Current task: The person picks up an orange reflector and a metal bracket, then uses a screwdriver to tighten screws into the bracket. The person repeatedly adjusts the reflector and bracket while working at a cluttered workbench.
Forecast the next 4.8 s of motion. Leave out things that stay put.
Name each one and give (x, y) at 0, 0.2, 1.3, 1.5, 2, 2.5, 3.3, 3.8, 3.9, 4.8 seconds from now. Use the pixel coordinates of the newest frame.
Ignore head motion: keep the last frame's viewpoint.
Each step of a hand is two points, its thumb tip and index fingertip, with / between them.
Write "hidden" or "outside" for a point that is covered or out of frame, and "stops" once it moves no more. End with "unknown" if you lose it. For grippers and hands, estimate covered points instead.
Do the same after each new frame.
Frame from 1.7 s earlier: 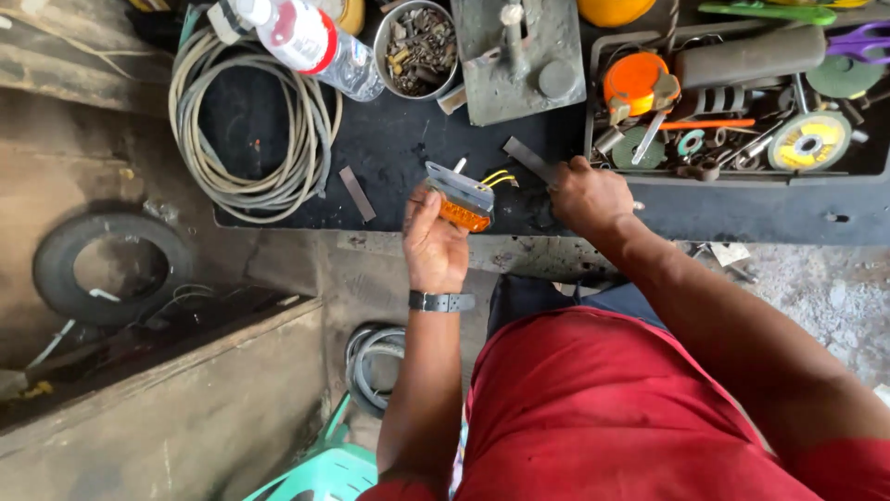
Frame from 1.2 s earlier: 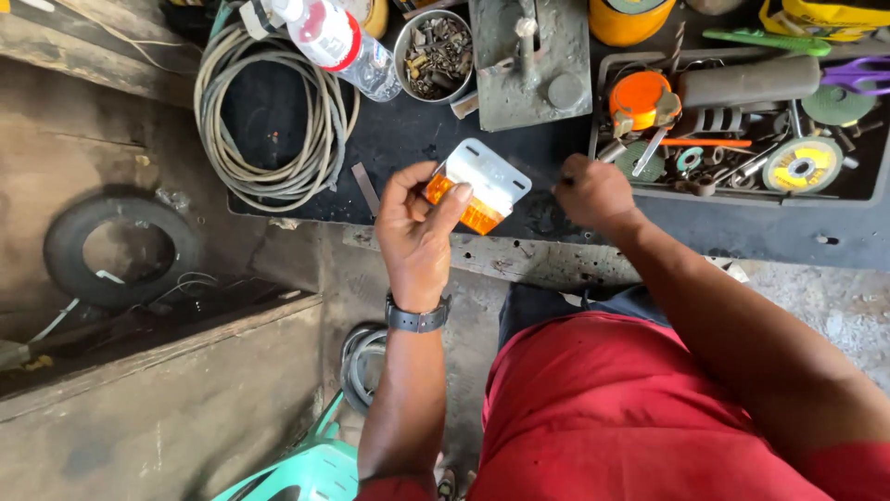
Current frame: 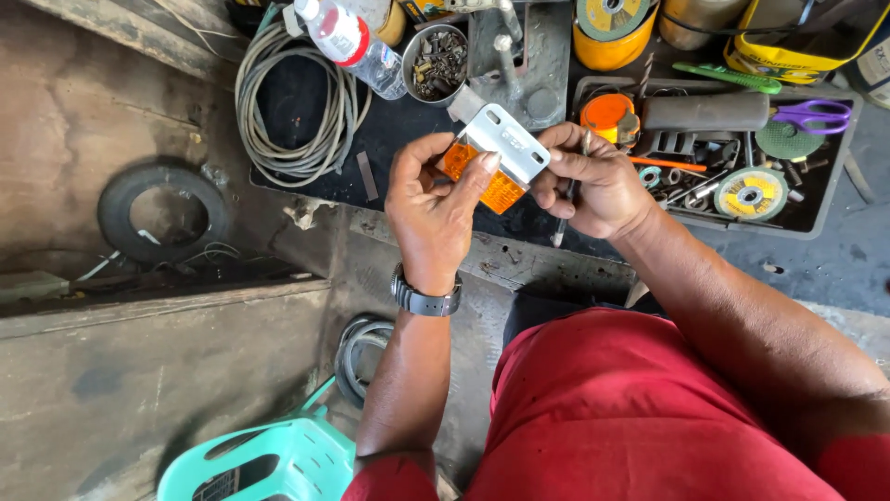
orange reflector light with metal bracket: (494, 157) (495, 155) (490, 150) (485, 141) (420, 91) (436, 105) (434, 111) (400, 96) (447, 147) (474, 192)
flat grey metal strip: (470, 109) (474, 102) (472, 97) (470, 88) (402, 23) (422, 36) (420, 49) (369, 10) (427, 81) (458, 150)
dark screwdriver-like tool: (572, 188) (576, 189) (554, 190) (544, 193) (519, 84) (495, 13) (503, 15) (535, 84) (541, 99) (552, 198)
left hand: (489, 161)/(448, 140) (494, 163)/(451, 139) (508, 152)/(487, 119) (501, 144)/(479, 111) (444, 93)/(410, 55) (456, 108)/(426, 66) (455, 114)/(431, 73) (417, 100)/(393, 72) (455, 146)/(444, 111) (487, 190)/(468, 168)
right hand: (553, 158)/(542, 149) (558, 159)/(546, 147) (537, 147)/(529, 144) (526, 134)/(517, 129) (474, 75)/(468, 71) (468, 25)/outside (451, 41)/(403, 31) unknown

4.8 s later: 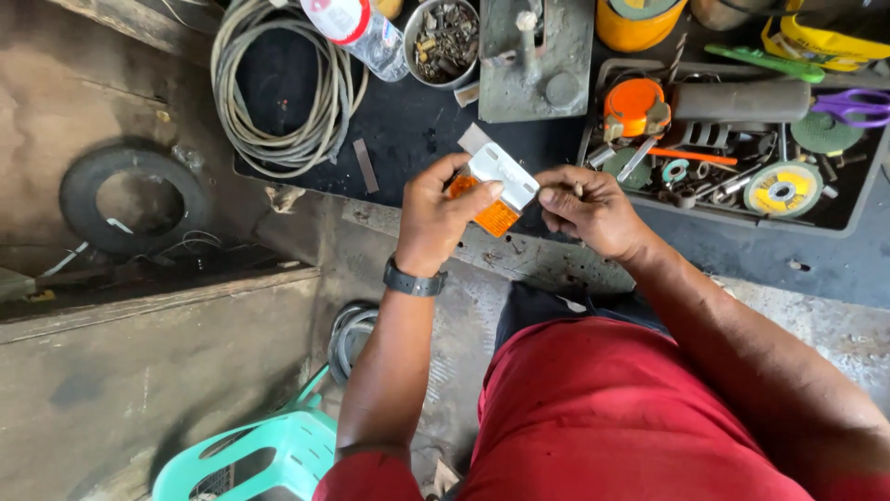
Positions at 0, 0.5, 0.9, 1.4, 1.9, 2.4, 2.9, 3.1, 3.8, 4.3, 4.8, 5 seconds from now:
orange reflector light with metal bracket: (494, 189) (484, 191) (496, 178) (510, 198) (505, 190) (490, 165) (487, 166) (487, 166) (487, 166) (487, 166) (497, 170) (526, 216)
flat grey metal strip: (477, 142) (482, 134) (478, 128) (494, 152) (712, 146) (669, 147) (654, 177) (630, 206) (511, 283) (573, 227) (662, 214) (643, 204)
dark screwdriver-like tool: (577, 195) (517, 192) (574, 158) (583, 228) (708, 252) (726, 221) (736, 230) (709, 247) (605, 254) (623, 236) (720, 223) (703, 211)
left hand: (512, 189)/(488, 163) (502, 183)/(488, 159) (512, 177)/(494, 157) (515, 188)/(502, 167) (499, 180)/(491, 164) (486, 149)/(468, 139) (599, 187)/(609, 166) (604, 198)/(633, 173) (503, 286)/(508, 253) (485, 207)/(490, 205) (500, 170)/(473, 174) (536, 213)/(505, 201)
right hand: (546, 190)/(535, 179) (523, 183)/(485, 154) (544, 161)/(524, 145) (559, 197)/(548, 182) (718, 186)/(706, 186) (693, 185)/(685, 176) (690, 209)/(679, 200) (664, 237)/(652, 226) (584, 272)/(580, 276) (596, 255)/(601, 249) (688, 246)/(686, 243) (674, 236)/(672, 228)

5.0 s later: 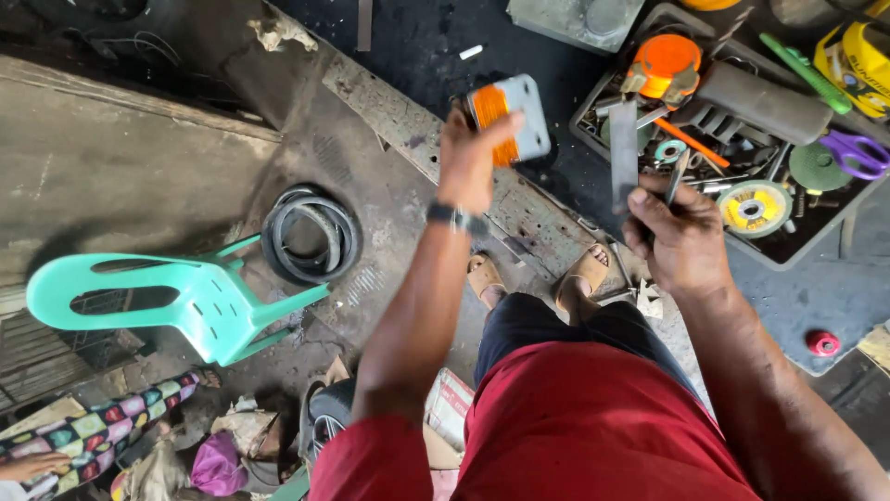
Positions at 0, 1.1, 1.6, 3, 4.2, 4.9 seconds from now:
orange reflector light with metal bracket: (506, 121) (486, 175) (508, 180) (534, 202) (618, 184) (674, 194)
flat grey metal strip: (623, 153) (486, 100) (508, 90) (549, 99) (663, 80) (744, 90)
dark screwdriver-like tool: (674, 181) (613, 220) (645, 253) (687, 307) (723, 304) (754, 325)
left hand: (516, 115)/(491, 97) (479, 174)/(471, 129) (509, 182)/(488, 121) (546, 202)/(530, 138) (628, 179)/(637, 105) (677, 202)/(694, 118)
right hand: (635, 197)/(638, 187) (555, 235)/(549, 200) (576, 242)/(580, 217) (603, 257)/(608, 238) (661, 249)/(690, 228) (701, 266)/(732, 244)

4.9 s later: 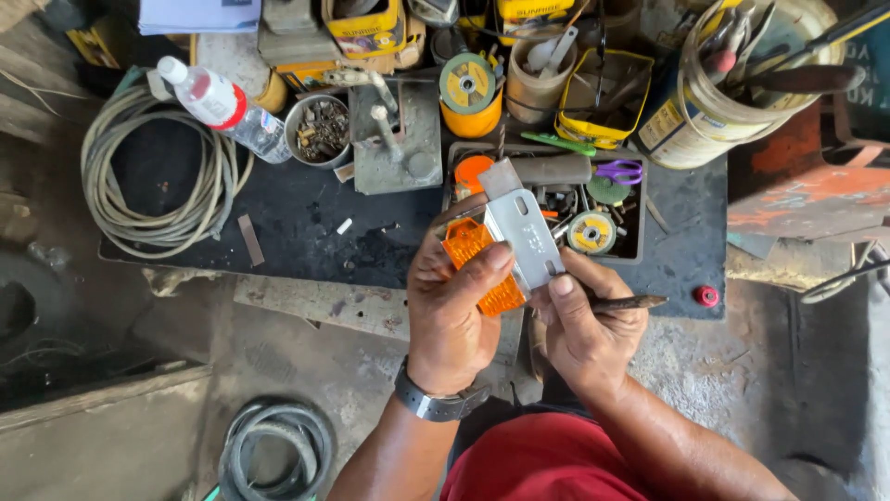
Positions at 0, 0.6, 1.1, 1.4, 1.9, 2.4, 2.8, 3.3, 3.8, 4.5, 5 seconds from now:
orange reflector light with metal bracket: (503, 252) (514, 251) (532, 255) (535, 254) (540, 259) (548, 261) (561, 263) (568, 265) stops
flat grey metal strip: (501, 181) (537, 181) (558, 187) (559, 187) (563, 191) (567, 194) (573, 194) (582, 197) (592, 197) stops
dark screwdriver-like tool: (616, 303) (623, 301) (635, 318) (639, 321) (641, 321) (642, 330) (646, 328) (652, 336) (662, 335) stops
left hand: (502, 256)/(482, 208) (522, 253)/(514, 209) (546, 258)/(532, 208) (546, 258)/(536, 211) (554, 259)/(548, 224) (559, 254)/(553, 221) (587, 259)/(563, 229) (598, 269)/(574, 222) (603, 273)/(577, 213) (607, 271)/(579, 205) (600, 268)/(572, 207)
right hand: (561, 285)/(568, 261) (566, 289)/(563, 258) (581, 297)/(589, 266) (586, 299)/(595, 266) (590, 303)/(591, 267) (591, 306)/(594, 271) (589, 304)/(604, 278) (595, 305)/(610, 281) (610, 311)/(622, 284) (610, 305)/(624, 281) (605, 304)/(619, 281)

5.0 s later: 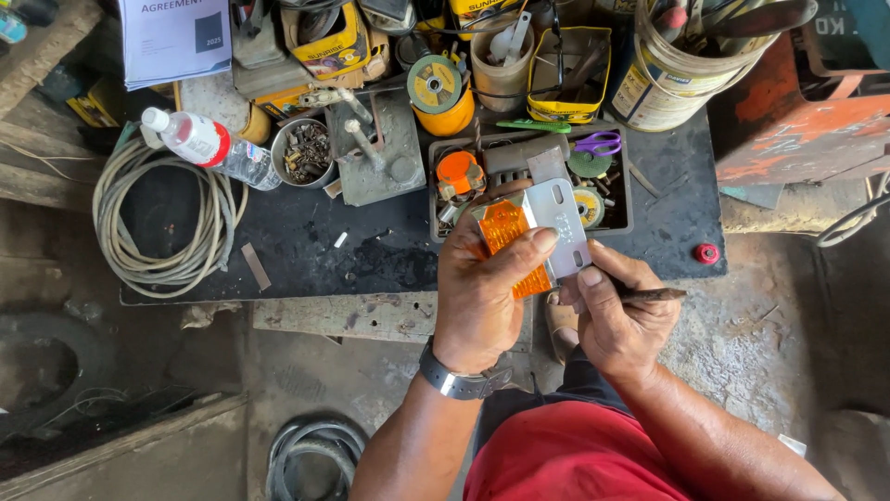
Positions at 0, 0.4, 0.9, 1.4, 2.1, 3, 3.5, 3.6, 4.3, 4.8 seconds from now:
orange reflector light with metal bracket: (533, 237) (529, 237) (516, 232) (513, 221) (504, 217) (503, 223) (502, 221) (498, 223) (495, 230) (501, 235)
flat grey metal strip: (548, 166) (547, 169) (529, 164) (526, 153) (511, 149) (511, 154) (510, 153) (507, 156) (505, 166) (513, 170)
dark screwdriver-like tool: (641, 295) (635, 294) (659, 266) (719, 207) (685, 236) (567, 241) (566, 241) (591, 240) (663, 201) (706, 195)
left hand: (559, 239)/(527, 184) (557, 239)/(526, 188) (536, 237)/(508, 188) (525, 216)/(504, 174) (509, 215)/(489, 172) (510, 223)/(491, 177) (513, 222)/(489, 178) (508, 226)/(487, 178) (512, 230)/(489, 189) (517, 231)/(495, 194)
right hand: (586, 274)/(596, 250) (582, 273)/(591, 247) (631, 250)/(603, 223) (661, 198)/(665, 169) (659, 252)/(635, 239) (576, 245)/(538, 275) (577, 240)/(537, 272) (594, 237)/(570, 257) (645, 206)/(624, 187) (732, 225)/(659, 180)

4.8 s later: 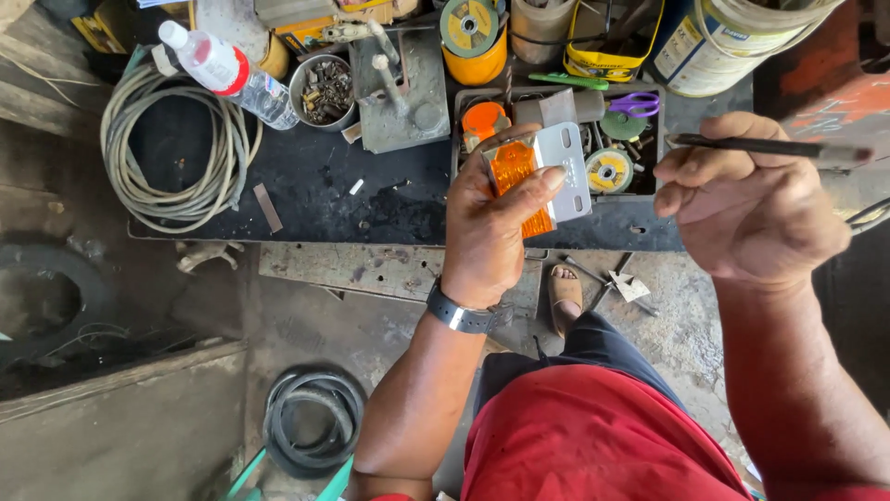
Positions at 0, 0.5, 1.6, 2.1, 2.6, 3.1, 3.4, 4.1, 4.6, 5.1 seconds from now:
orange reflector light with metal bracket: (537, 180) (536, 180) (540, 183) (537, 183) (528, 183) (529, 178) (532, 185) (507, 164) (524, 170) (519, 171)
flat grey metal strip: (558, 109) (556, 111) (567, 114) (564, 115) (553, 115) (554, 111) (559, 119) (527, 93) (546, 97) (536, 99)
dark screwdriver-like tool: (765, 146) (771, 132) (677, 196) (656, 204) (642, 203) (640, 184) (643, 186) (667, 250) (650, 237) (628, 248)
left hand: (555, 176)/(534, 135) (556, 179)/(534, 136) (567, 191)/(544, 139) (566, 196)/(544, 138) (560, 193)/(534, 135) (561, 191)/(533, 133) (560, 195)/(536, 137) (535, 172)/(510, 122) (550, 177)/(521, 125) (546, 174)/(517, 125)
right hand: (789, 179)/(714, 128) (792, 140)/(738, 118) (623, 174)/(634, 162) (611, 167)/(610, 172) (592, 167)/(589, 171) (592, 153)/(590, 157) (595, 157)/(592, 161) (609, 227)/(610, 227) (600, 209)/(601, 211) (587, 219)/(589, 219)

